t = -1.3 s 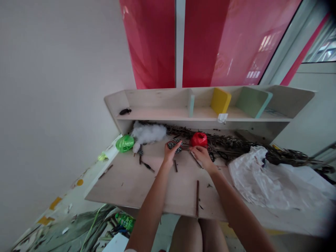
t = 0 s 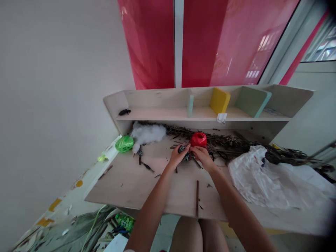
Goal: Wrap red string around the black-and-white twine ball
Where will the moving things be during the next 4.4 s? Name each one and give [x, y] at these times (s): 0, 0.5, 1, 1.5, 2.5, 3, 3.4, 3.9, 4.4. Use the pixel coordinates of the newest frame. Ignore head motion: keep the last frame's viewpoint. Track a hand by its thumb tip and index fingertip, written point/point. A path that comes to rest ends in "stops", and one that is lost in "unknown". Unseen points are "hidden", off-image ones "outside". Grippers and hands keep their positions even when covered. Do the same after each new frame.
thin red string: [190, 150] [191, 150] [194, 151] [193, 149] [191, 148] [190, 148] [191, 152] [196, 162] [192, 177]
dark pen-shaped craft tool: [148, 167] [148, 167] [148, 167] [148, 167] [148, 167] [148, 167] [148, 167] [148, 165] [174, 169]
left hand: [189, 147]/[187, 145] [191, 149]/[188, 146] [193, 152]/[190, 150] [185, 144]/[186, 146] [179, 142]/[180, 145] [178, 141]/[178, 141] [148, 156]/[154, 151] [141, 172]/[146, 169] [172, 182]/[174, 178]
right hand: [190, 147]/[192, 152] [193, 142]/[190, 148] [202, 138]/[195, 144] [205, 138]/[202, 145] [204, 140]/[201, 144] [201, 142]/[200, 146] [196, 146]/[196, 151] [201, 161]/[203, 166] [200, 190]/[199, 192]

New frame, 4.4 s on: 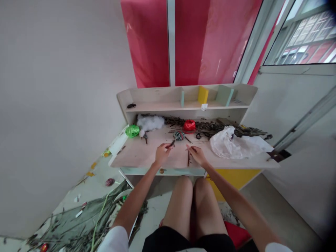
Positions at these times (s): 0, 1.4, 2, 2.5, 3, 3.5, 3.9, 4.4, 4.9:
thin red string: [184, 142] hidden hidden hidden hidden hidden hidden hidden [193, 133]
dark pen-shaped craft tool: [172, 144] [189, 135] [192, 134] [193, 134] [194, 134] [194, 134] [194, 134] [196, 134] [196, 132]
left hand: [171, 147]/[172, 146] [184, 130]/[184, 131] [189, 134]/[189, 133] [191, 135]/[190, 133] [191, 134]/[190, 135] stops
right hand: [188, 148]/[188, 151] [193, 128]/[192, 133] [195, 128]/[193, 129] [196, 129]/[195, 128] [196, 129]/[195, 128] [196, 128]/[194, 129] [196, 128]/[194, 129] [198, 128]/[198, 129] [201, 128]/[201, 128]

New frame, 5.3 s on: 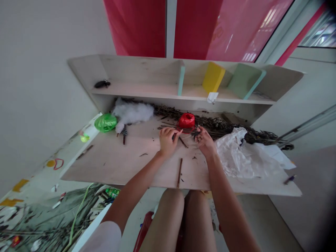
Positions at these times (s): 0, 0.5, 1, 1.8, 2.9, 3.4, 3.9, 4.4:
thin red string: [187, 132] [187, 131] [187, 131] [184, 129] [177, 130] [177, 132] stops
dark pen-shaped craft tool: [196, 133] [199, 132] [200, 132] [203, 133] hidden hidden hidden hidden
left hand: [181, 133]/[179, 135] [179, 132]/[177, 134] [178, 132]/[177, 134] [170, 125]/[169, 129] [151, 123]/[152, 127] [150, 121]/[151, 126] [158, 123]/[157, 130] [166, 127]/[164, 135]
right hand: [201, 129]/[201, 128] [206, 131]/[207, 129] [207, 132]/[209, 129] [210, 131]/[211, 130] [216, 133]/[216, 131] [215, 132]/[215, 131] stops

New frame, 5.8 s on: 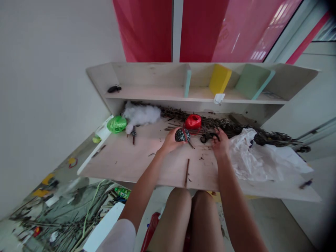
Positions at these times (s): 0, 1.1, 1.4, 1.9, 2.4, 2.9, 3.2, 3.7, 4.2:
black-and-white twine ball: [182, 135] [188, 137] [185, 133] [184, 132] [184, 132] [184, 133] [184, 133] [186, 135] [190, 137]
thin red string: [186, 135] [191, 137] [189, 136] [187, 136] [187, 137] [187, 137] [188, 136] [191, 138] [193, 138]
left hand: [186, 143]/[182, 128] [187, 132]/[187, 131] [181, 128]/[183, 125] [180, 127]/[180, 123] [179, 127]/[181, 124] [180, 128]/[181, 125] [180, 129]/[182, 125] [183, 129]/[185, 128] [188, 134]/[189, 132]
right hand: [220, 131]/[219, 129] [196, 135]/[198, 143] [194, 135]/[194, 139] [192, 138]/[190, 143] [192, 143]/[187, 144] [193, 142]/[190, 144] [196, 140]/[193, 142] [197, 137]/[194, 141] [200, 136]/[196, 139]

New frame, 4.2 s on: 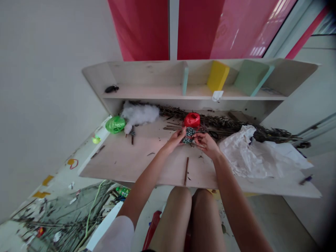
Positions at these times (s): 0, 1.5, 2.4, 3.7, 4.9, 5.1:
black-and-white twine ball: [188, 136] [187, 135] [180, 132] [179, 133] [174, 129] [176, 129]
thin red string: [192, 137] [194, 138] [185, 137] [185, 131] stops
dark pen-shaped craft tool: hidden hidden [190, 151] [205, 148] stops
left hand: [187, 132]/[188, 131] [193, 138]/[187, 131] [181, 126]/[181, 125] [175, 126]/[177, 124] [174, 124]/[171, 123] [180, 128]/[174, 123]
right hand: [199, 134]/[195, 137] [199, 136]/[197, 141] [193, 139]/[191, 143] [217, 129]/[217, 131] [231, 129]/[216, 133] [208, 130]/[203, 138]

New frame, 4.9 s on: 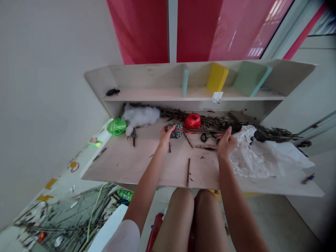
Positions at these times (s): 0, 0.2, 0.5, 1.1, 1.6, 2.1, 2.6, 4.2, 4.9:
black-and-white twine ball: [175, 130] [177, 130] [190, 136] [194, 135] [194, 136] [185, 130] hidden hidden [181, 127]
thin red string: [189, 130] [189, 131] [196, 139] [195, 135] [195, 136] [186, 130] hidden [184, 137] [183, 135]
left hand: [176, 125]/[172, 124] [181, 129]/[175, 124] [196, 142]/[190, 127] [199, 144]/[191, 127] [197, 145]/[190, 126] [192, 138]/[180, 123] unknown
right hand: [232, 129]/[217, 133] [209, 130]/[204, 139] [198, 132]/[195, 135] [201, 133]/[200, 130] [202, 136]/[199, 128] [205, 133]/[203, 138] [213, 124]/[218, 123] [193, 131]/[190, 134] [200, 129]/[196, 132]

